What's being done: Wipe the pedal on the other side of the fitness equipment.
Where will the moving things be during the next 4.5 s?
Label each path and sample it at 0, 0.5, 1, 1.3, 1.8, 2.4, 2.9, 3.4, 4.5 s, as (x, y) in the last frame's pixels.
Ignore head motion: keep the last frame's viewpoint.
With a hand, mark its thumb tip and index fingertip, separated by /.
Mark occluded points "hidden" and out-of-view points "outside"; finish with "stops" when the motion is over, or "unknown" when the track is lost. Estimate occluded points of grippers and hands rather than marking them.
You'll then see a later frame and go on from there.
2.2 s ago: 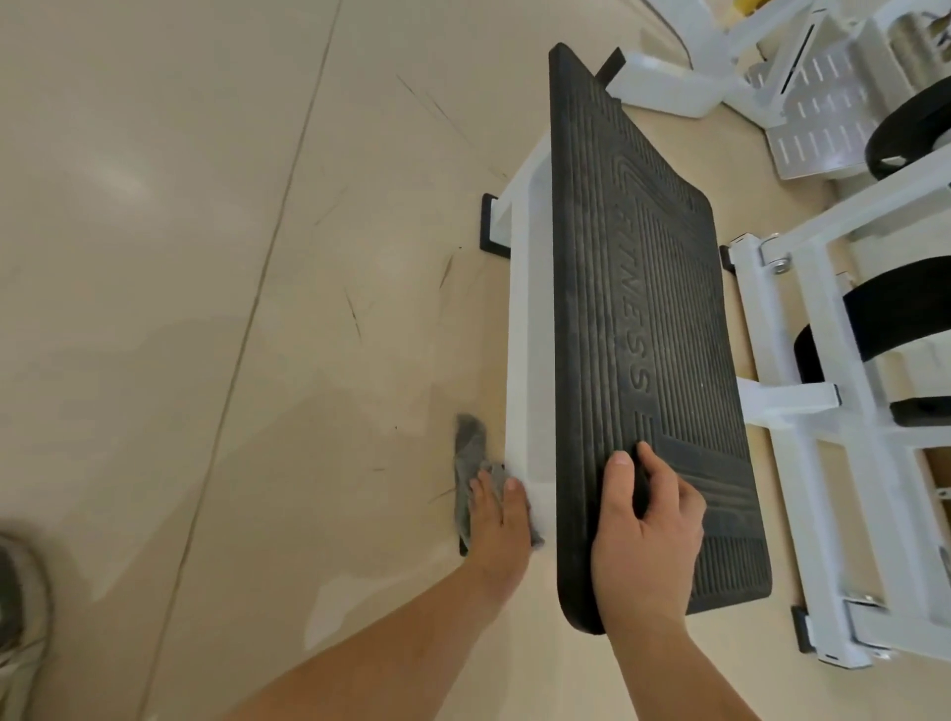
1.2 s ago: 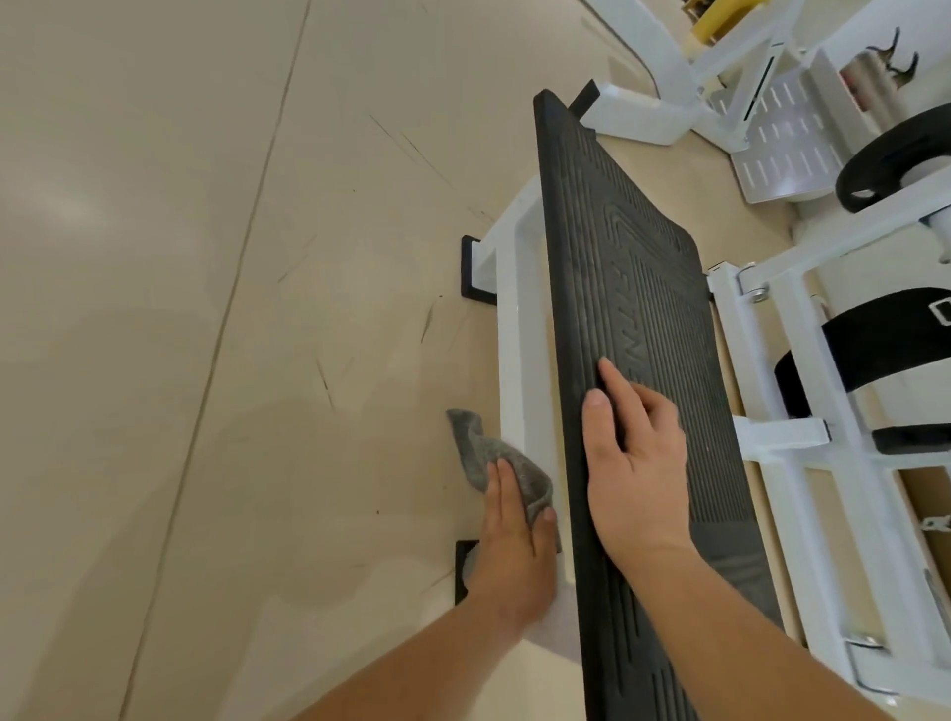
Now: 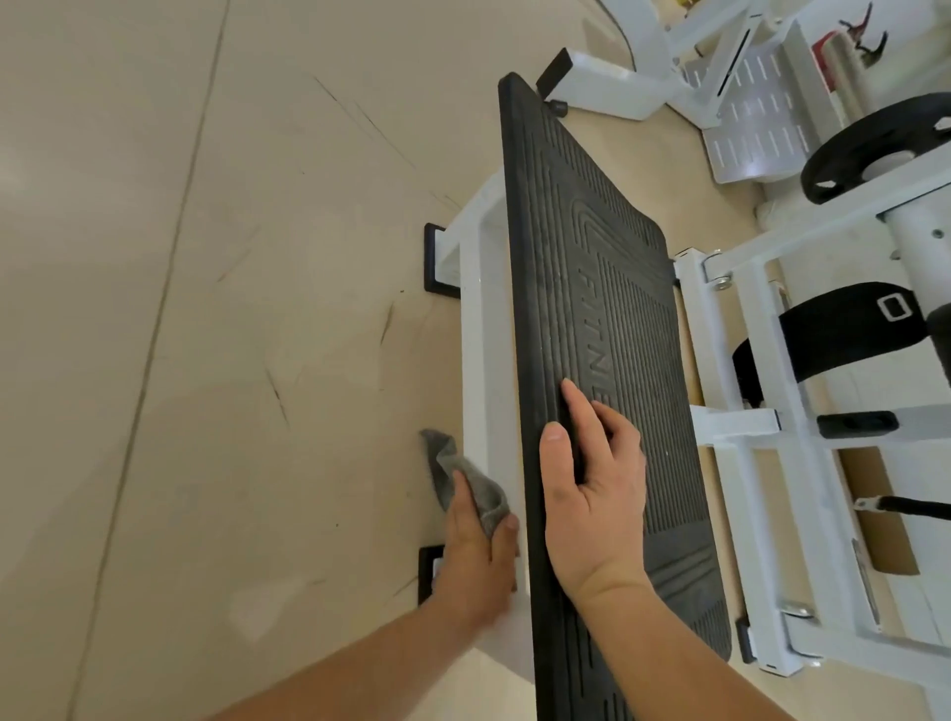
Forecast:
gray cleaning cloth: (467, 482) (463, 431) (476, 430) (477, 408) (485, 432) (483, 468) (489, 423) (485, 448) (477, 290)
left hand: (508, 511)/(461, 460) (504, 469)/(463, 415) (511, 527)/(523, 460) (520, 489)/(505, 393) (538, 442)/(471, 384) (521, 467)/(458, 429) (525, 421)/(475, 398) (509, 441)/(453, 409) (503, 278)/(456, 266)
right hand: (557, 433)/(566, 381) (560, 434)/(569, 379) (563, 434)/(566, 380) (562, 434)/(569, 380) (559, 432)/(567, 380) (556, 434)/(561, 383) (554, 435)/(558, 382) (530, 246)/(553, 213) (518, 216)/(525, 180)

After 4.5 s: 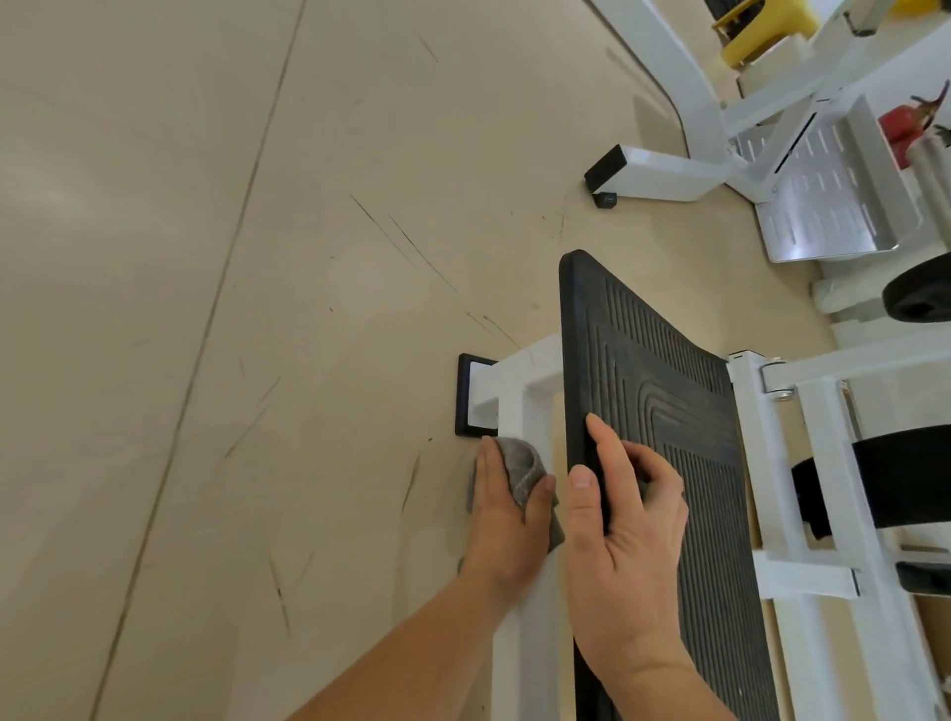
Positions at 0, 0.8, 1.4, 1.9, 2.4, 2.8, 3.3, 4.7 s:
gray cleaning cloth: (519, 476) (521, 424) (524, 415) (523, 415) (520, 528) (506, 677) (447, 571) (491, 353)
left hand: (550, 473)/(494, 435) (551, 432)/(489, 384) (553, 416)/(477, 382) (558, 418)/(485, 374) (551, 536)/(495, 479) (516, 679)/(496, 622) (477, 560)/(477, 570) (502, 335)/(528, 358)
right hand: (586, 481)/(594, 421) (587, 480)/(592, 420) (586, 481)/(594, 419) (587, 479)/(595, 420) (587, 475)/(594, 420) (586, 470)/(597, 420) (588, 479)/(598, 426) (577, 257)/(576, 247)

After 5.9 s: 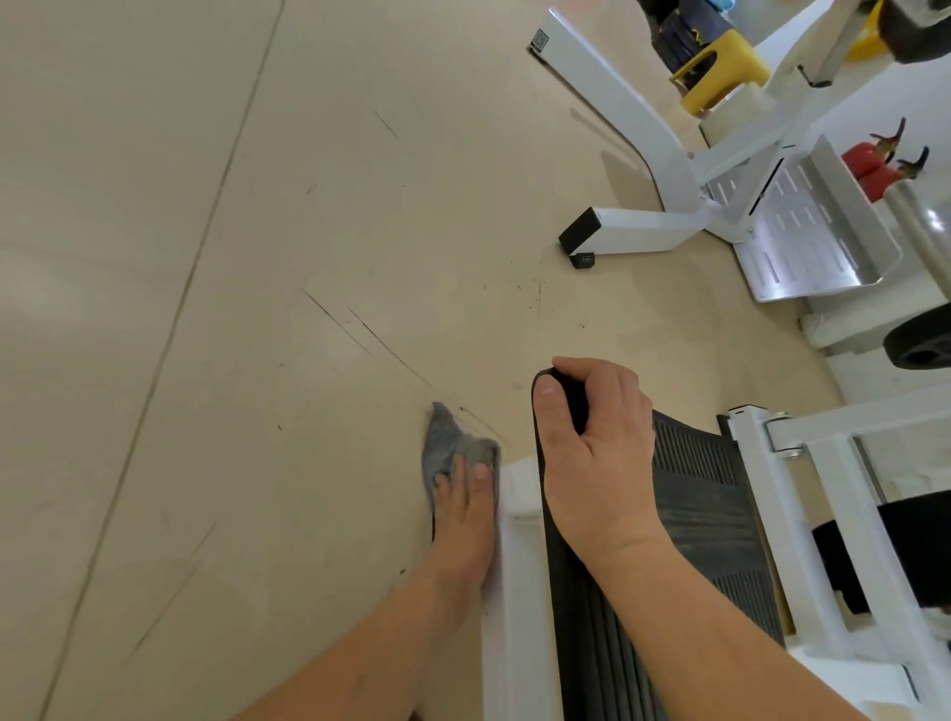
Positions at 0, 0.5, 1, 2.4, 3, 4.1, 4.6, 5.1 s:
gray cleaning cloth: (456, 453) (490, 452) (482, 484) (496, 419) (485, 503) (449, 414) (461, 332) (416, 386)
left hand: (494, 462)/(465, 444) (503, 462)/(476, 443) (531, 515)/(479, 476) (537, 478)/(523, 430) (481, 492)/(474, 458) (473, 341)/(470, 387) (478, 305)/(458, 326) (452, 375)/(448, 376)
right hand: (550, 386)/(549, 368) (549, 383)/(549, 370) (550, 386)/(552, 368) (560, 384)/(553, 366) (571, 388)/(557, 366) (573, 343)/(582, 378) (561, 347)/(554, 349) (553, 344)/(548, 327)

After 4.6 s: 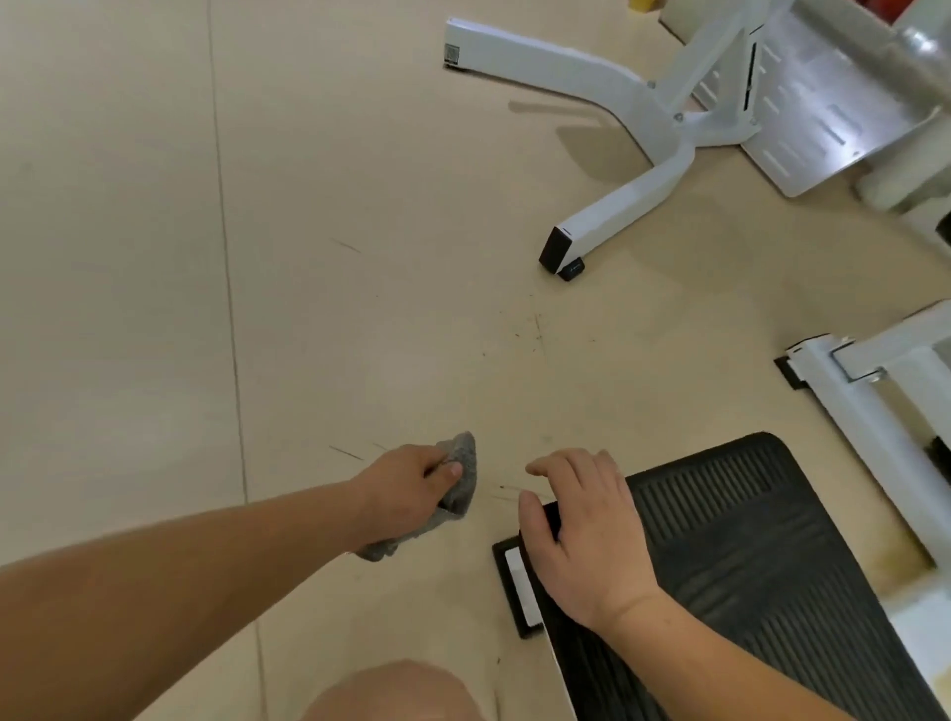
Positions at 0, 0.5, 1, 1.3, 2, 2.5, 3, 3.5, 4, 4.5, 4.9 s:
gray cleaning cloth: (449, 494) (443, 515) (434, 540) (474, 550) (525, 512) (515, 525) (527, 521) (443, 573) (474, 664) (505, 626) (503, 625)
left hand: (456, 458)/(444, 492) (469, 494)/(468, 493) (440, 531)/(473, 532) (467, 538)/(505, 524) (485, 551)/(543, 532) (471, 575)/(504, 562) (492, 563)/(531, 548) (458, 568)/(474, 572) (475, 574)/(489, 568) (433, 564)/(476, 542) (430, 564)/(476, 543)
right hand: (530, 495)/(532, 480) (522, 495)/(515, 472) (445, 540)/(478, 509) (491, 553)/(513, 537) (450, 628)/(517, 629) (441, 626)/(519, 631) (439, 624)/(517, 630) (464, 608)/(494, 603) (514, 664)/(535, 677) (494, 620)/(554, 623) (482, 618)/(544, 622)

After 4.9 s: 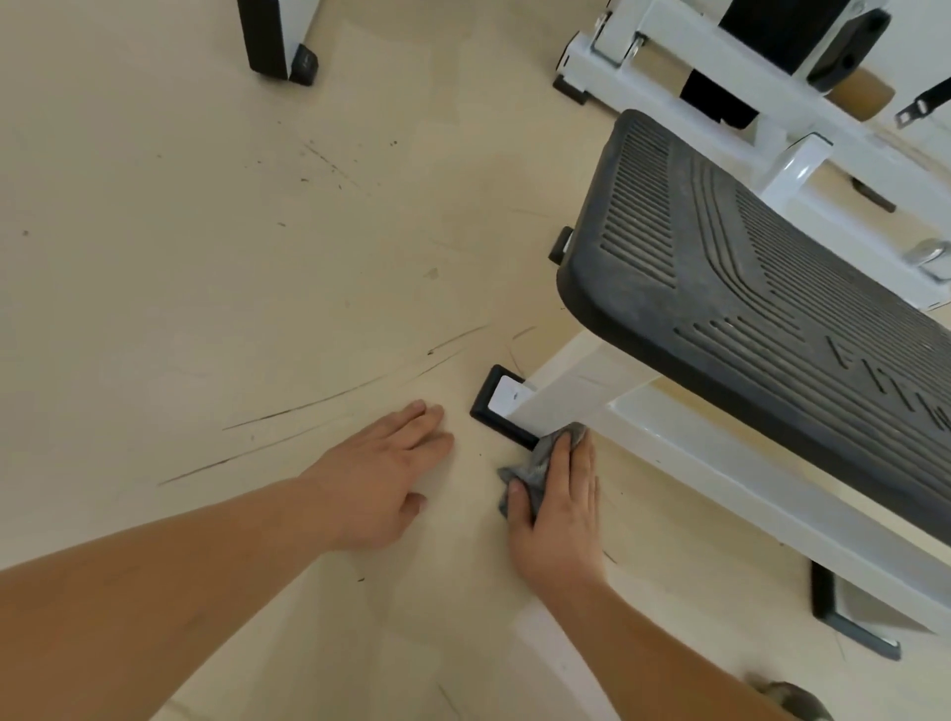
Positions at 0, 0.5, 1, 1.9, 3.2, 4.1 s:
gray cleaning cloth: (538, 467) (478, 515) (382, 392) (541, 301) (534, 354) (536, 347)
left hand: (426, 485)/(454, 422) (443, 481)/(459, 444) (387, 378)/(399, 396) (580, 333)/(595, 315) (564, 346)/(560, 328) (570, 321)/(592, 315)
right hand: (517, 480)/(569, 429) (480, 536)/(474, 474) (350, 460)/(386, 480) (602, 205)/(614, 194) (617, 209)/(611, 197) (612, 211)/(608, 203)

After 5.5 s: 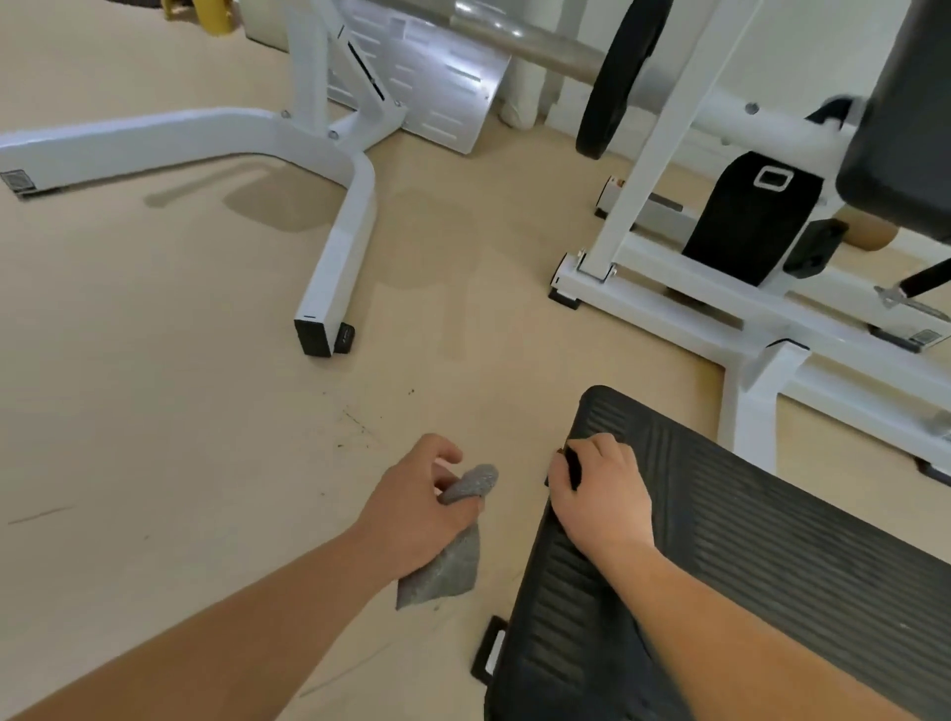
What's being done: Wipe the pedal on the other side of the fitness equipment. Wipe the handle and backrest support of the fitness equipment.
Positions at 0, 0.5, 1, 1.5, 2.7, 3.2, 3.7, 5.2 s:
gray cleaning cloth: (450, 550) (455, 443) (506, 434) (555, 466) (548, 469) (580, 455) (585, 449) (553, 418)
left hand: (482, 499)/(466, 465) (491, 415)/(491, 402) (544, 407)/(541, 403) (559, 463)/(582, 442) (547, 480)/(571, 451) (579, 454)/(589, 428) (581, 450)/(591, 428) (550, 415)/(555, 424)
right hand: (561, 454)/(567, 452) (559, 459)/(568, 449) (600, 389)/(607, 391) stops

